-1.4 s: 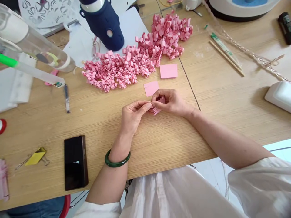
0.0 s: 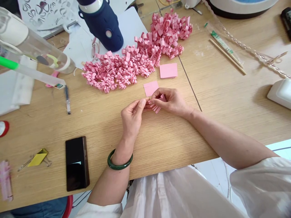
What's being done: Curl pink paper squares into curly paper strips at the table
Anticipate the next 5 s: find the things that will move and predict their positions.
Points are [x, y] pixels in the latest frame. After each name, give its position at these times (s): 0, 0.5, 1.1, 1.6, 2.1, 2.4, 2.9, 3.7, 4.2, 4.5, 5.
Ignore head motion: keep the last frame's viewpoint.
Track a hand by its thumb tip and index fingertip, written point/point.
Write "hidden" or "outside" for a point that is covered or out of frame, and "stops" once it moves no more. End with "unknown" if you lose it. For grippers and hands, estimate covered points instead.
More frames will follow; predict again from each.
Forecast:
pink paper square with slits: [156, 105] [157, 105] [155, 106] [155, 107] [155, 108] [155, 109] [155, 110] [154, 111] [154, 111] [153, 112] [152, 105]
left hand: [145, 98]/[150, 99] [148, 101]/[150, 101] [148, 101]/[147, 102] [149, 102]/[147, 104] [152, 102]/[150, 107] [153, 103]/[150, 108] [152, 103]/[149, 106] [153, 103]/[149, 107] [153, 102]/[149, 107] [152, 103]/[149, 107] [144, 98]/[150, 99]
right hand: [147, 103]/[152, 101] [147, 104]/[151, 103] [148, 102]/[151, 103] [149, 103]/[151, 103] [151, 103]/[153, 105] [152, 103]/[152, 105] [152, 105]/[152, 106] [151, 106]/[152, 107] [150, 104]/[153, 107] [149, 105]/[152, 106] [151, 100]/[153, 102]

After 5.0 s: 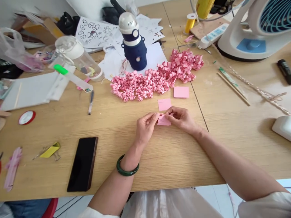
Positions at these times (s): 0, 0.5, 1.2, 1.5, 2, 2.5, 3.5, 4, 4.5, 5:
left hand: [160, 113]/[164, 115] [163, 116]/[164, 116] [159, 115]/[158, 116] [159, 115]/[158, 116] [158, 114]/[158, 115] [160, 115]/[159, 116] [163, 117]/[157, 117] [163, 117]/[157, 119] [152, 111]/[152, 109] [157, 114]/[154, 112]

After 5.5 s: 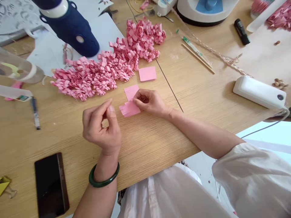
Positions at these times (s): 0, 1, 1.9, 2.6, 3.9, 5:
pink paper square with slits: [130, 108] [133, 110] [133, 113] [133, 113] [132, 114] [130, 119]
left hand: [114, 110]/[113, 102] [127, 106]/[129, 104] [128, 108]/[128, 110] [130, 109]/[129, 111] [132, 110]/[129, 111] [134, 111]/[119, 104]
right hand: [133, 102]/[137, 105] [133, 103]/[135, 106] [133, 105]/[135, 107] [132, 106]/[135, 108] [131, 108]/[133, 110] [137, 111]/[132, 113]

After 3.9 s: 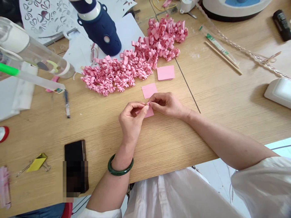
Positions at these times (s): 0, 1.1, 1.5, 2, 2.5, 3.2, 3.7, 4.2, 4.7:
pink paper square with slits: [148, 111] [145, 115] [145, 116] [145, 112] [145, 111] [144, 110] [146, 105] [147, 108] [149, 112]
left hand: [148, 106]/[145, 107] [150, 108]/[136, 100] [149, 107]/[136, 100] [141, 102]/[145, 103] [146, 105]/[147, 102] [147, 105]/[146, 105] [140, 102]/[140, 102] [148, 105]/[144, 99] [146, 104]/[145, 101]
right hand: [148, 104]/[148, 107] [152, 108]/[147, 109] [146, 112]/[145, 111] [144, 106]/[150, 108] [144, 106]/[151, 109] [146, 108]/[149, 110] [148, 101]/[151, 103] [146, 103]/[150, 104] [144, 105]/[148, 105]

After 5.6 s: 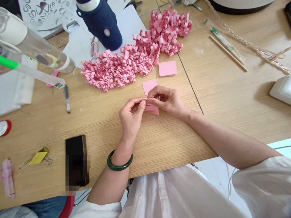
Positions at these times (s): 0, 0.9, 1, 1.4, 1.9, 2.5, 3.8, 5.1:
pink paper square with slits: [151, 108] [152, 105] [153, 104] [154, 103] [156, 104] [156, 103] [155, 104] [153, 104]

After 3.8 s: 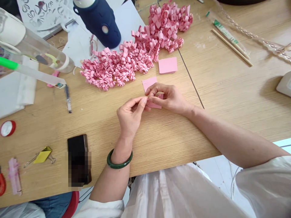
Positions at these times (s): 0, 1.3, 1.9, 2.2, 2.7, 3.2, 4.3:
pink paper square with slits: [155, 102] [154, 102] [152, 85] stops
navy and white water bottle: [98, 19] [98, 19] [98, 19] [98, 19] [98, 19] [98, 19] [98, 13]
left hand: [146, 98]/[148, 98] [147, 98]/[147, 98] [133, 94]/[134, 106] [150, 103]/[156, 101] unknown
right hand: [148, 98]/[152, 102] [149, 97]/[150, 100] [160, 80]/[158, 73] [158, 77]/[153, 87] [127, 171]/[121, 153] [115, 149]/[111, 161] [163, 100]/[151, 92]

